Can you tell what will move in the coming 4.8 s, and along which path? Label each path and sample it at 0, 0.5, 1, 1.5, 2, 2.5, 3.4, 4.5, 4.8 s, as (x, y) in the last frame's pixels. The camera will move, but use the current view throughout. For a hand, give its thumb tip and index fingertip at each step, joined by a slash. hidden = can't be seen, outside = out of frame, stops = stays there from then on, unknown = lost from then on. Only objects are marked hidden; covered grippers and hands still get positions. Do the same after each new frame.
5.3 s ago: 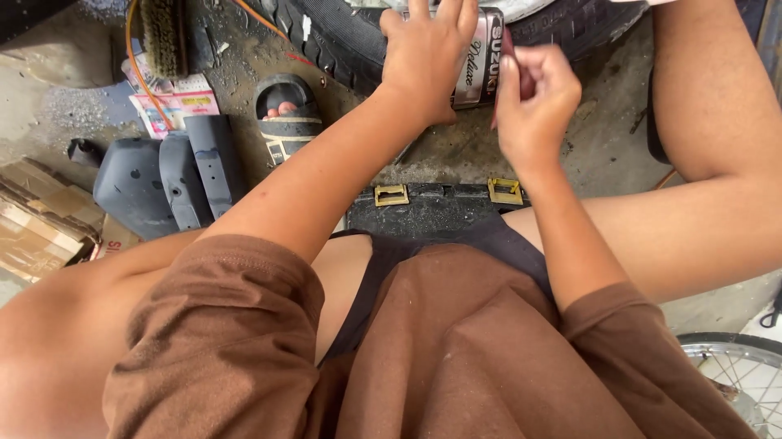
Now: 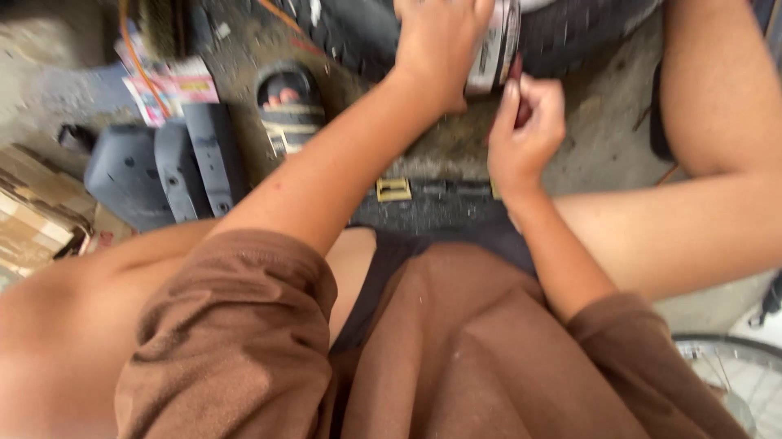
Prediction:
folded reddish-brown sandpaper: (520, 100) (518, 106) (521, 101) (553, 104) (605, 34) outside (533, 95) stops
left hand: (461, 101)/(479, 9) (461, 109)/(464, 33) (462, 112)/(468, 19) (465, 118)/outside (465, 122)/outside (466, 121)/outside (462, 115)/outside (458, 113)/outside (457, 112)/outside
right hand: (522, 74)/(521, 77) (518, 92)/(518, 96) (522, 81)/(521, 91) (562, 72)/(569, 74) unknown

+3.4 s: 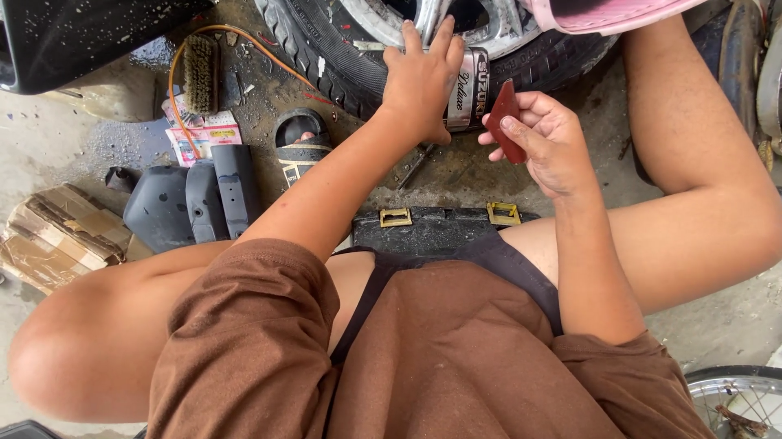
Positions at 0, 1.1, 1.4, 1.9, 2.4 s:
folded reddish-brown sandpaper: (506, 121) (510, 113) (509, 117) (496, 93) (497, 105)
right hand: (501, 120)/(499, 104) (515, 117)/(509, 96) (506, 121)/(516, 108) (490, 105)/(499, 97) (495, 97)/(497, 95)

